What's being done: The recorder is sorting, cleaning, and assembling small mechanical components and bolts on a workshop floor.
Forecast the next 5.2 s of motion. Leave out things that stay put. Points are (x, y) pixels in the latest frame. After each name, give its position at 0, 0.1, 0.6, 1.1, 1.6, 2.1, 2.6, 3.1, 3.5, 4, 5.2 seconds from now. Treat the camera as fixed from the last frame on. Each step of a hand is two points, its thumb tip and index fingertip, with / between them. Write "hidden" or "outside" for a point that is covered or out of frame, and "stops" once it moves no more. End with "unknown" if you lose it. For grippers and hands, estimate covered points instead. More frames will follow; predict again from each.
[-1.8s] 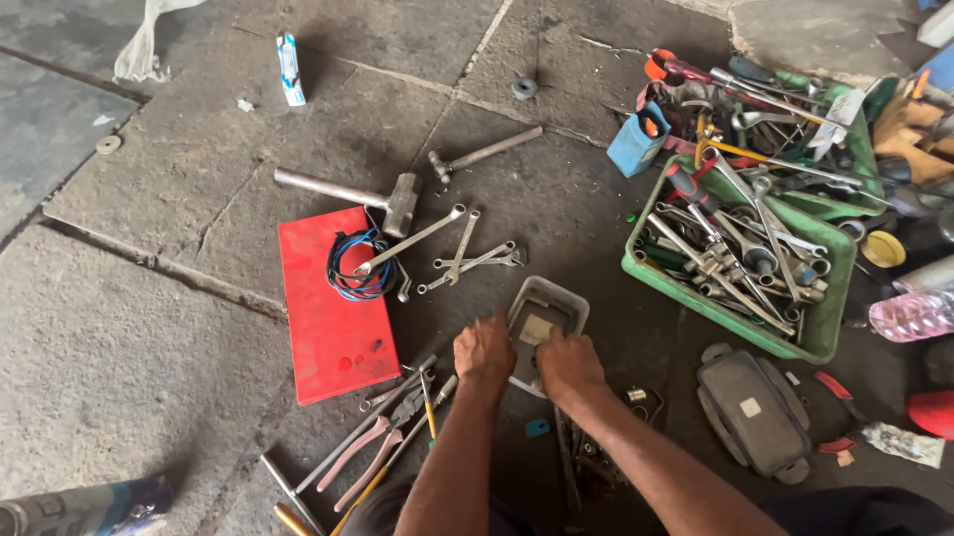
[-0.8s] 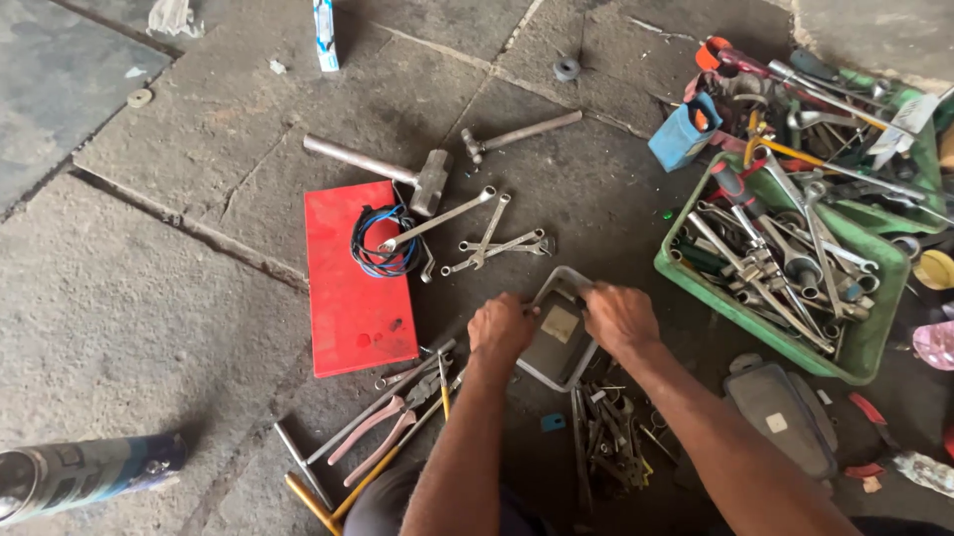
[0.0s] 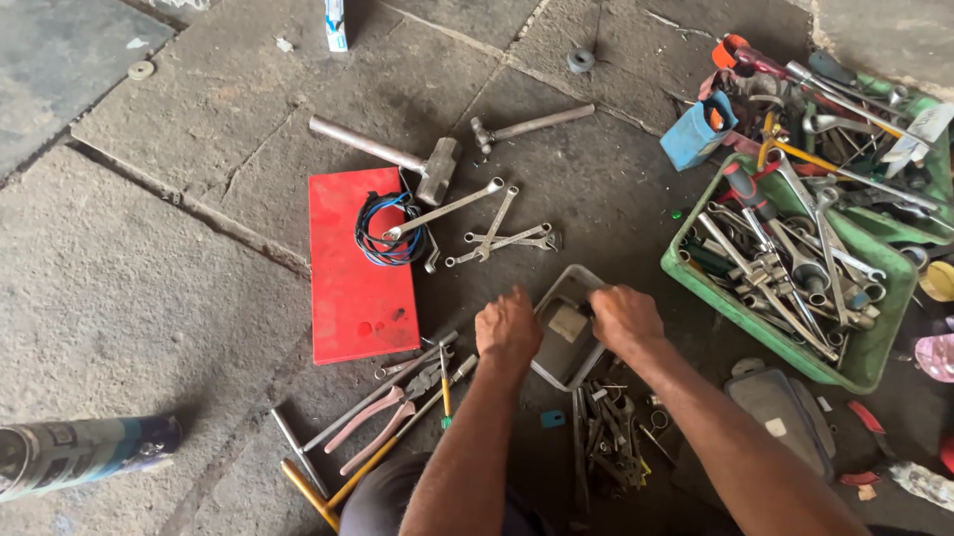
dark cleaning rag: (587, 308) (586, 308) (591, 295) (582, 283) (551, 326) (547, 313) hidden hidden hidden (735, 477) outside
flat steel bar tool: hidden hidden hidden hidden hidden hidden hidden hidden (653, 526) (768, 471) (611, 321)
left hand: (527, 313)/(519, 290) (529, 317)/(524, 306) (527, 321)/(530, 307) (531, 321)/(530, 313) (533, 321)/(528, 316) (544, 332)/(526, 316) (601, 307)/(574, 255) (572, 417)/(566, 396) (620, 486)/(616, 448) (708, 514)/(676, 459) (609, 289)/(600, 291)
right hand: (604, 314)/(600, 310) (605, 314)/(599, 308) (609, 300)/(606, 276) (580, 287)/(586, 269) (549, 343)/(544, 312) (546, 332)/(553, 300) (701, 446)/(697, 439) (618, 526)/(631, 513) outside/(666, 524) (714, 463)/(717, 443) (591, 521)/(587, 515)

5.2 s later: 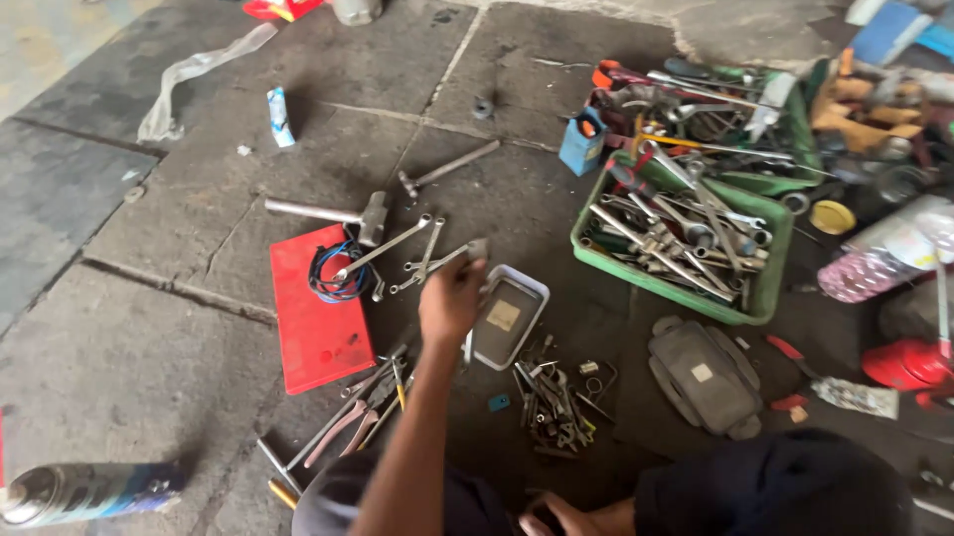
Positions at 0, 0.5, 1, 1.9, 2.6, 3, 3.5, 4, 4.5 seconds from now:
dark cleaning rag: (546, 520) (544, 515) (543, 512) hidden (603, 416) (643, 393) (600, 427) (589, 413) (577, 399)
flat steel bar tool: (473, 283) (521, 285) (525, 286) (531, 309) (511, 323) stops
dark hex key: hidden hidden hidden hidden (579, 408) (590, 382) (587, 388) (549, 409) (545, 387)
left hand: (482, 264)/(483, 269) (527, 285)/(517, 277) (537, 293)/(523, 285) (535, 297)/(526, 291) (497, 357)/(488, 335) (581, 416)/(597, 436) (564, 388)/(568, 389) (551, 395)/(565, 407) (540, 375)/(556, 382)

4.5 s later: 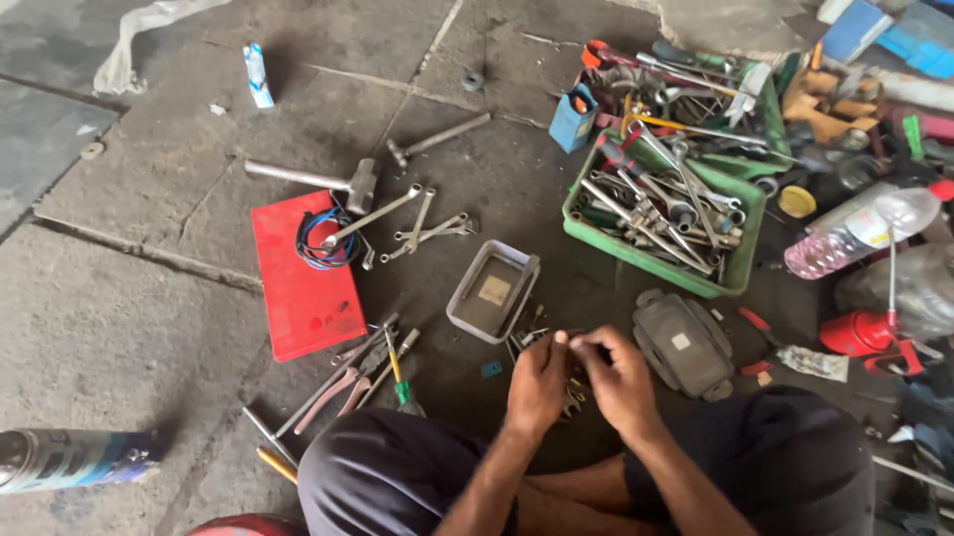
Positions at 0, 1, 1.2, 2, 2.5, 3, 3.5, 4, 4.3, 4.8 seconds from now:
dark cleaning rag: (593, 354) hidden hidden hidden hidden hidden (580, 339) (593, 394) (600, 421) (598, 420)
dark hex key: (571, 339) (488, 281) (481, 273) (492, 256) (492, 256) (492, 256) (492, 256) hidden hidden hidden
long steel hex key: hidden hidden hidden hidden (595, 380) (561, 330) (587, 305) (539, 288) (510, 267) (513, 268)
left hand: (562, 330)/(574, 339) (385, 294)/(387, 275) (391, 294)/(390, 273) (432, 282)/(429, 262) (578, 385)/(571, 347) (558, 345)/(550, 331) (568, 341)/(580, 367) (529, 326)/(521, 335) (484, 306)/(483, 305) (501, 299)/(498, 298)
right hand: (581, 344)/(580, 343) (480, 292)/(492, 282) (476, 284)/(494, 269) (558, 349)/(560, 341) (621, 360)/(611, 360) (573, 324)/(568, 292) (595, 316)/(579, 314) (555, 314)/(560, 334) (592, 381)/(602, 413) (582, 394)/(596, 426)

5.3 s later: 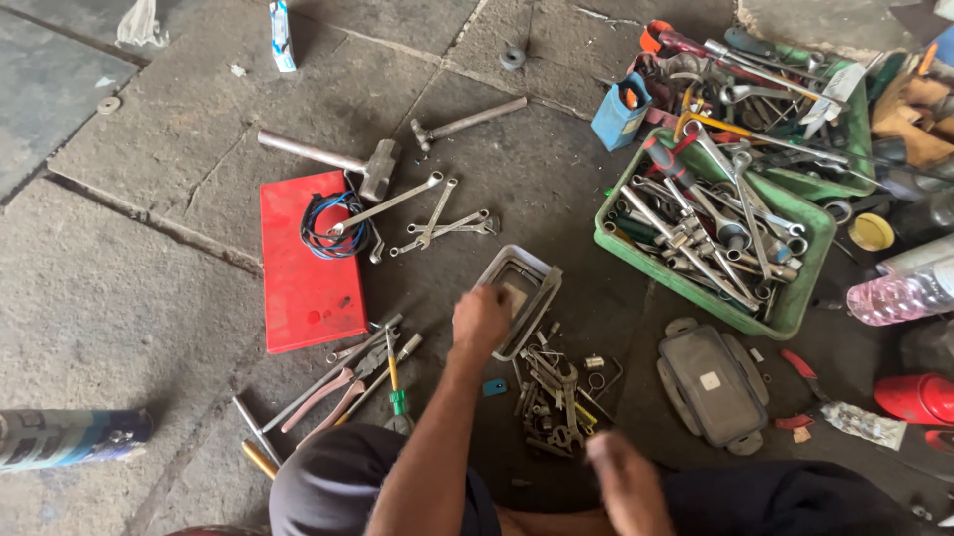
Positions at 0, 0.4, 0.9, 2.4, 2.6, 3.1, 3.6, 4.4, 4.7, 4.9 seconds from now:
dark cleaning rag: hidden hidden hidden hidden (713, 422) (646, 433) (708, 420) hidden hidden hidden
short steel hex key: hidden hidden hidden (732, 455) (657, 424) (637, 423) (614, 413) (460, 345) (463, 329) (483, 340)
thick steel hex bar: hidden hidden hidden hidden hidden hidden hidden hidden (549, 367) (571, 381)
left hand: (508, 287)/(509, 298) (566, 304)/(614, 314) (448, 308)/(465, 296) (679, 489)/(693, 491) (636, 438)/(655, 436) (637, 434)/(648, 460) (638, 419)/(637, 417) (445, 319)/(470, 328) (448, 306)/(474, 316) (492, 320)/(515, 312)
right hand: (611, 432)/(601, 457) (592, 327)/(589, 314) (551, 396)/(557, 383) (751, 342)/(714, 358) (732, 392)/(688, 409) (653, 392)/(629, 388) (714, 409)/(698, 416) (591, 389)/(594, 385) (554, 379)/(565, 375) (602, 376)/(602, 370)

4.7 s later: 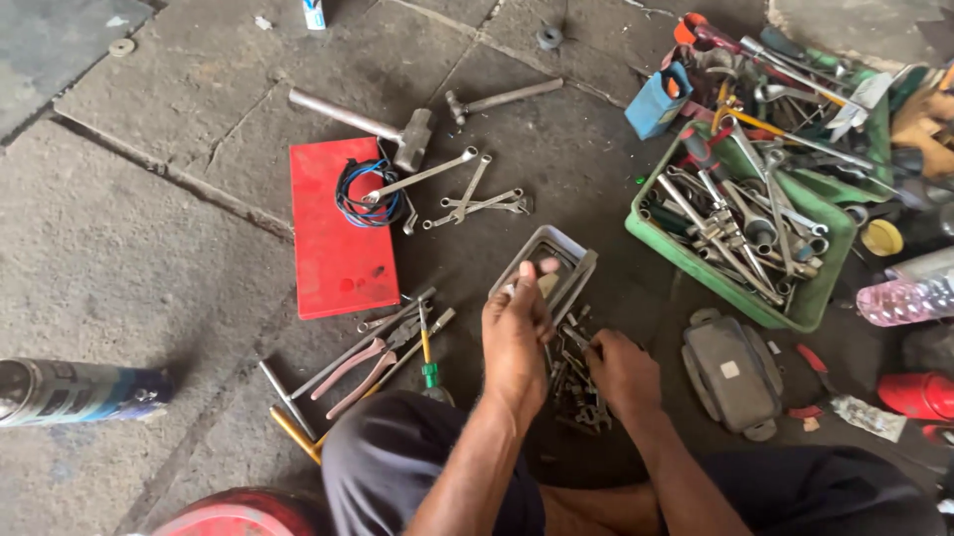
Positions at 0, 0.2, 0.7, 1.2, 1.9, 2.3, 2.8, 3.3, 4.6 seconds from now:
dark cleaning rag: hidden hidden hidden hidden hidden (630, 353) (612, 362) (596, 370) (606, 431)
short steel hex key: (534, 290) (556, 301) (598, 370) (583, 356) (608, 356) (599, 361) (575, 315) hidden (549, 261)
thick steel hex bar: (581, 339) (619, 348) (709, 384) (687, 369) (652, 349) (650, 322) (581, 328) (575, 336) (548, 267)
left hand: (521, 267)/(544, 278) (571, 281)/(586, 276) (664, 378)/(681, 365) (643, 354)/(658, 351) (640, 354)/(640, 364) (635, 354)/(635, 361) (570, 292)/(592, 307) (560, 322)/(598, 330) (553, 275)/(545, 267)
right hand: (586, 351)/(596, 348) (652, 344)/(649, 339) (772, 399)/(771, 377) (741, 387)/(750, 366) (708, 343)/(696, 331) (662, 330)/(646, 332) (597, 400)/(593, 418) (601, 374)/(600, 347) (592, 422)/(589, 414)

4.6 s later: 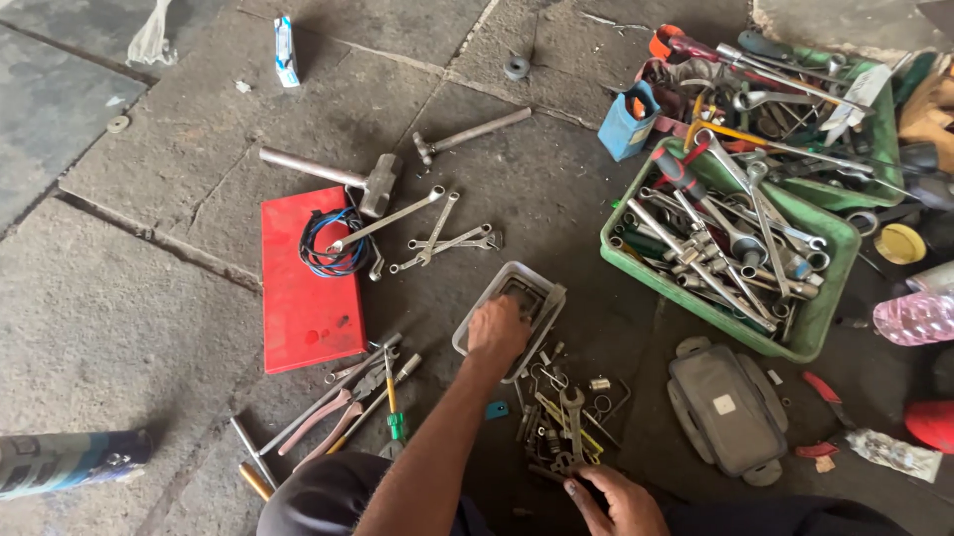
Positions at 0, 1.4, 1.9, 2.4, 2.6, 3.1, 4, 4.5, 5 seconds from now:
dark cleaning rag: (592, 493) hidden (637, 423) (627, 461) (616, 426) (622, 428) (653, 440) (610, 476) (635, 459)
thick steel hex bar: (525, 310) (521, 336) (521, 336) (521, 336) (521, 336) (521, 336) (521, 336) hidden hidden
small steel socket bit: hidden (530, 421) (588, 398) (634, 405) (612, 434) (590, 432) (575, 380) (508, 301) (522, 304)
left hand: (526, 320)/(519, 312) (483, 354)/(488, 340) (593, 425)/(599, 434) (609, 457)/(590, 427) (590, 439)/(612, 402) (585, 419)/(605, 415) (575, 394)/(573, 369) (513, 304)/(506, 294) (523, 309)/(514, 306)
right hand: (574, 483)/(574, 472) (527, 426)/(534, 410) (643, 384)/(624, 364) (627, 417)/(619, 415) (631, 438)/(613, 456) (608, 417)/(600, 423) (669, 404)/(641, 382) (607, 457)/(588, 452) (624, 447)/(612, 446)

